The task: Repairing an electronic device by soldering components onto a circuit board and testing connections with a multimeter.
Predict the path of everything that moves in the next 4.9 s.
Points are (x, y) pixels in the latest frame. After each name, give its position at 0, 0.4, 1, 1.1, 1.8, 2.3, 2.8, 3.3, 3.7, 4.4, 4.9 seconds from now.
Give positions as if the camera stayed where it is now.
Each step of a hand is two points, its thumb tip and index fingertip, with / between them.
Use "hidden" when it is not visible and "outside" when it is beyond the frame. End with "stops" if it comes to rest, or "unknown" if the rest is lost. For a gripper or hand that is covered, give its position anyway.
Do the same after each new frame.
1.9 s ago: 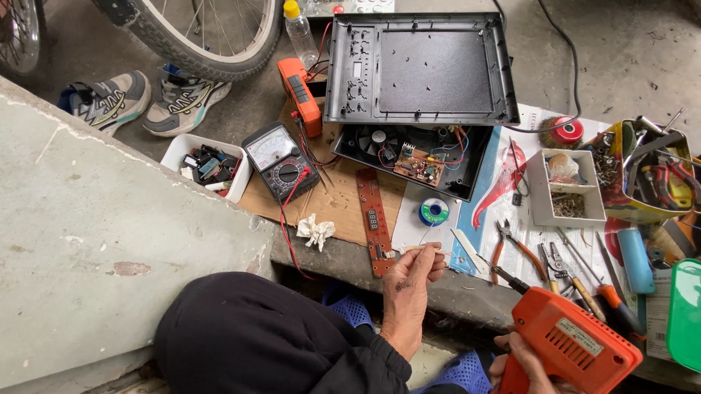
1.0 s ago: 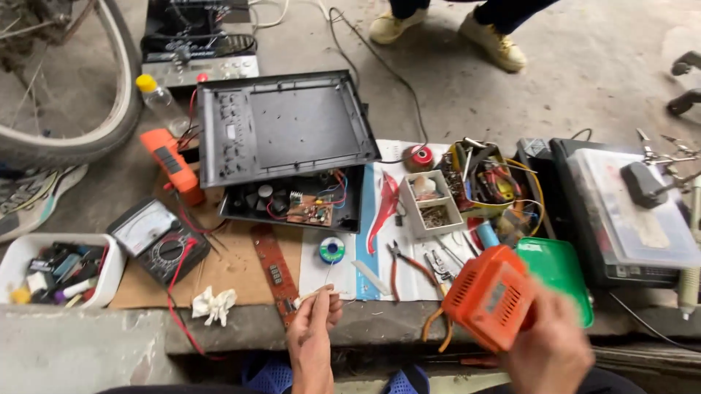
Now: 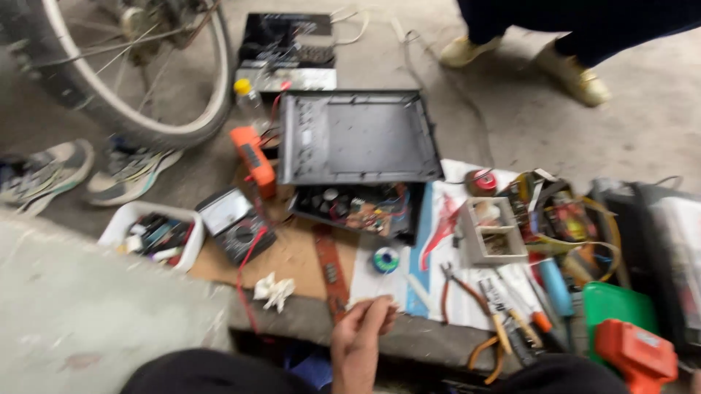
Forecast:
orange soldering gun: (635, 352) (605, 340) stops
short cable with white connector: (369, 303) (364, 308) (370, 315) (371, 316) (377, 316) (386, 320) (388, 322) (382, 325) (411, 333) (420, 338) (427, 336)
left hand: (382, 303)/(392, 303) (371, 303)/(384, 312) (378, 312)/(387, 321) (379, 313)/(387, 322) (382, 314)/(394, 323) (389, 319)/(397, 326) (395, 322)/(400, 331) (387, 322)/(394, 336) (415, 346)/(409, 360) (420, 350)/(414, 363) (422, 344)/(432, 353)
right hand: (638, 340)/(636, 328) (400, 352)/(412, 324) (401, 345)/(403, 336) (400, 346)/(402, 337) (415, 336)/(402, 348) (410, 335)/(405, 332) (411, 337)/(408, 338) (422, 338)/(416, 342) (413, 336)/(409, 334) (413, 334)/(416, 336) (423, 334)/(420, 335)

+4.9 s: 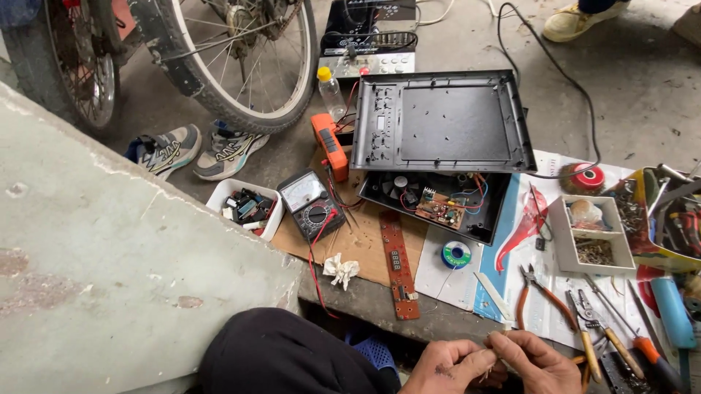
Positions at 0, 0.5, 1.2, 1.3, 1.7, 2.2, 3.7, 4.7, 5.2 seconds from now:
short cable with white connector: (498, 341) (497, 341) hidden hidden hidden (465, 348) (463, 361) (459, 368) (466, 350)
long red-brown display circuit board: (398, 265) (398, 265) (399, 264) (399, 263) (422, 278) (438, 295) (418, 306) (409, 311) (422, 313)
left hand: (492, 348)/(503, 360) (490, 348)/(506, 356) (407, 294)/(385, 291) (409, 292)/(386, 290) (434, 310)/(431, 308) (462, 350)/(445, 339) (458, 361)/(453, 330) (451, 370)/(441, 341) (459, 355)/(449, 327)
right hand: (493, 339)/(490, 338) (491, 335)/(488, 336) (491, 312)/(493, 307) (487, 313)/(487, 310) (487, 316)/(477, 334) (476, 354)/(467, 347) (473, 369)/(466, 365) (468, 378)/(464, 371) (477, 356)/(470, 357)

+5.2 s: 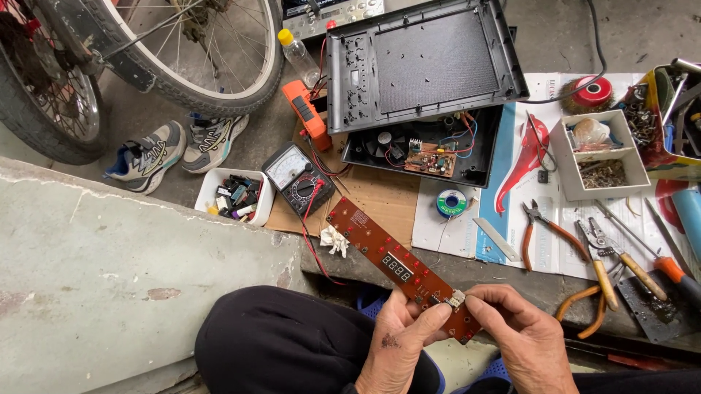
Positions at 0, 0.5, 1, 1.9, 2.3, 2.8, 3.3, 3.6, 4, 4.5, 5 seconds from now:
short cable with white connector: (461, 298) (457, 297) (458, 299) (460, 300) (460, 300) (460, 302) (460, 303) (460, 304) (453, 305) (438, 311) (439, 309)
long red-brown display circuit board: (403, 269) (400, 273) (402, 274) (402, 273) (400, 269) (407, 289) (430, 251) (432, 250) (437, 253) (455, 255) (463, 256)
left hand: (445, 305)/(439, 278) (442, 301)/(433, 286) (443, 304)/(434, 288) (447, 308)/(438, 292) (448, 311)/(437, 290) (447, 313)/(438, 302) (444, 304)/(442, 291) (436, 296)/(428, 268) (425, 286)/(429, 268) (413, 273)/(430, 262) (420, 269)/(431, 272)
right hand: (472, 302)/(466, 304) (466, 305)/(457, 301) (468, 305)/(459, 306) (467, 304)/(459, 309) (466, 302)/(456, 308) (459, 305)/(457, 297) (464, 302)/(459, 303) (465, 299)/(465, 304) (457, 301)/(456, 305) (441, 324)/(437, 308) (441, 321)/(441, 311)

